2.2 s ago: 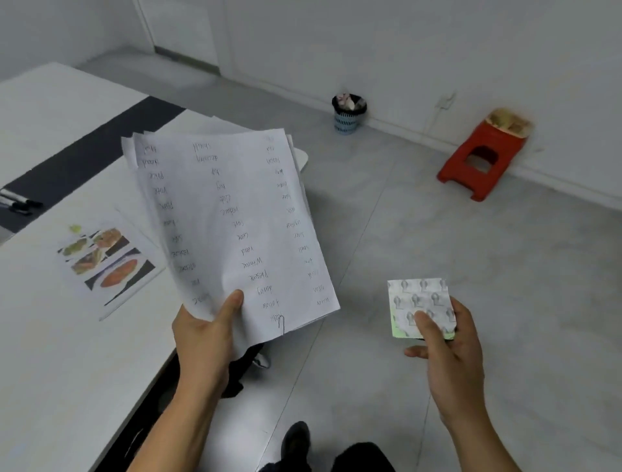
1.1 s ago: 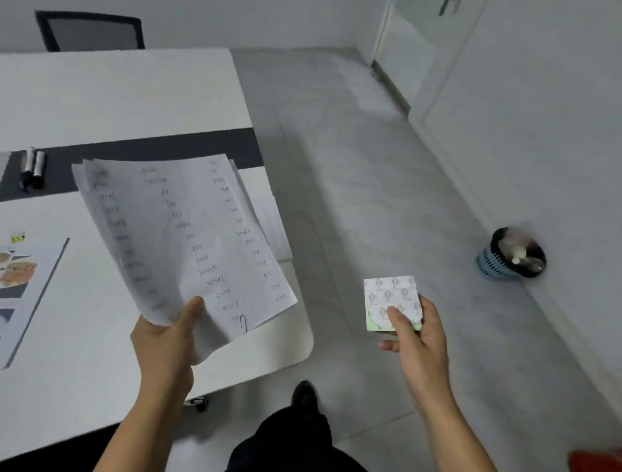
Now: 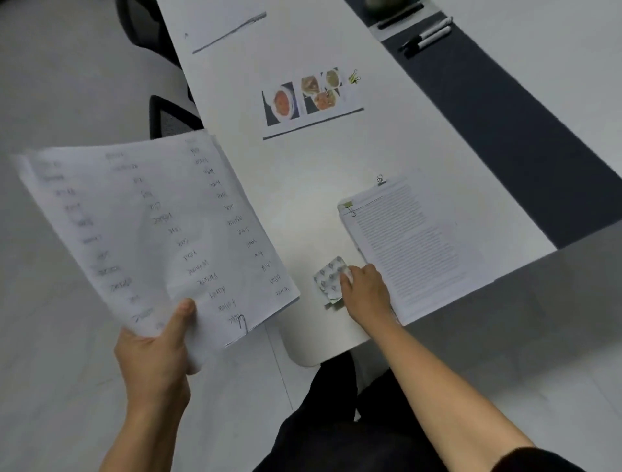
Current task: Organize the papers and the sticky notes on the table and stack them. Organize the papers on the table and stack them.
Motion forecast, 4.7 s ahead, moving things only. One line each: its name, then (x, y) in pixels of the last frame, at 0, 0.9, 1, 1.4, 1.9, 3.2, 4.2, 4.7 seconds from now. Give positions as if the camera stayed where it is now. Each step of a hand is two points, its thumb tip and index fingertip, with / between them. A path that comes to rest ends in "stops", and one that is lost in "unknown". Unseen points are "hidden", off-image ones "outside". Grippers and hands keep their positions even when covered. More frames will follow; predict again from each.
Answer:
handwritten word-list papers with paperclip: (167, 238) (423, 256) (420, 242) (403, 248) (408, 230) stops
left hand: (185, 299)/(168, 291) (352, 193)/(324, 165) (345, 216)/(325, 205) (345, 253)/(340, 241) (327, 232)/(322, 215) outside (14, 43)/(6, 24) outside
right hand: (344, 275)/(352, 271) (500, 264)/(496, 254) (488, 265)/(484, 258) (456, 282)/(458, 279) (474, 267)/(497, 255) (8, 261)/(29, 223) (69, 17)/outside outside

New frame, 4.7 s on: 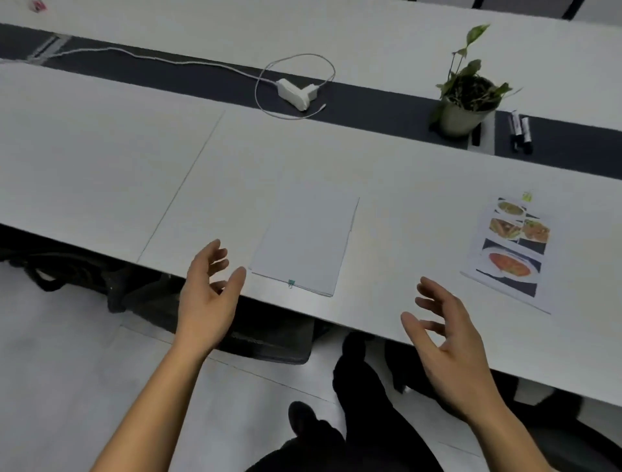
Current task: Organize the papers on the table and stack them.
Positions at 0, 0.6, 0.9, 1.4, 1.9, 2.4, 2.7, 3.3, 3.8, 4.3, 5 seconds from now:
blank papers with teal binder clip: (307, 236) (327, 240) (318, 249) (315, 259) (356, 256) (359, 252) (353, 248) (314, 251) (422, 228) outside outside
food photo papers with yellow binder clip: (513, 248) (513, 248) (513, 248) (514, 245) (457, 250) (448, 262) (435, 264) (421, 261) outside outside hidden
left hand: (239, 269)/(220, 240) (309, 267)/(285, 245) (298, 272)/(245, 262) (305, 308)/(267, 301) (310, 234)/(328, 201) (344, 274)/(298, 259) (333, 277)/(273, 296) (296, 308)/(289, 287) (411, 290)/(411, 261) outside outside
right hand: (409, 316)/(421, 280) (391, 286)/(400, 260) (406, 279)/(418, 257) (480, 257)/(512, 258) (430, 278)/(450, 266) (477, 284)/(514, 291) (443, 287)/(461, 307) (442, 299)/(446, 290) outside outside unknown

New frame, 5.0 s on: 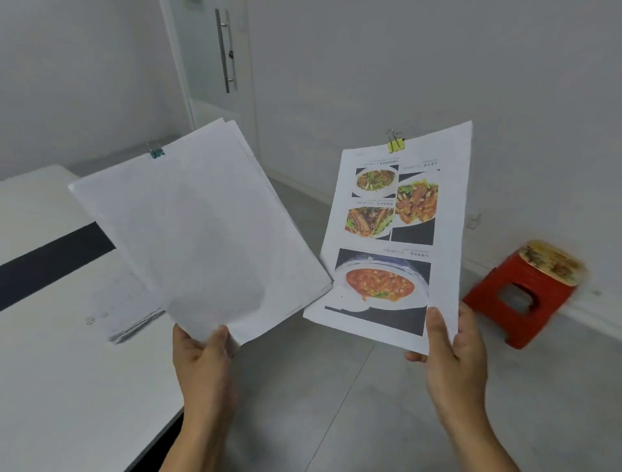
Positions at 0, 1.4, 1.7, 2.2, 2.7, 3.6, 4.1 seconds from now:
blank papers with teal binder clip: (202, 234) (151, 231) (151, 262) (166, 284) hidden hidden hidden
food photo papers with yellow binder clip: (391, 238) (171, 157) (142, 177) (121, 235) (153, 271) (154, 275) (153, 270)
left hand: (227, 334)/(214, 316) (191, 234)/(175, 241) (193, 263)/(181, 274) (201, 273)/(200, 278) (191, 273)/(195, 287) (128, 295)/(136, 328) (173, 264)/(180, 289)
right hand: (437, 311)/(438, 293) (205, 157)/(200, 155) (173, 170)/(168, 170) (139, 213)/(133, 217) (155, 246)/(141, 249) (118, 273)/(94, 274) (158, 248)/(143, 252)

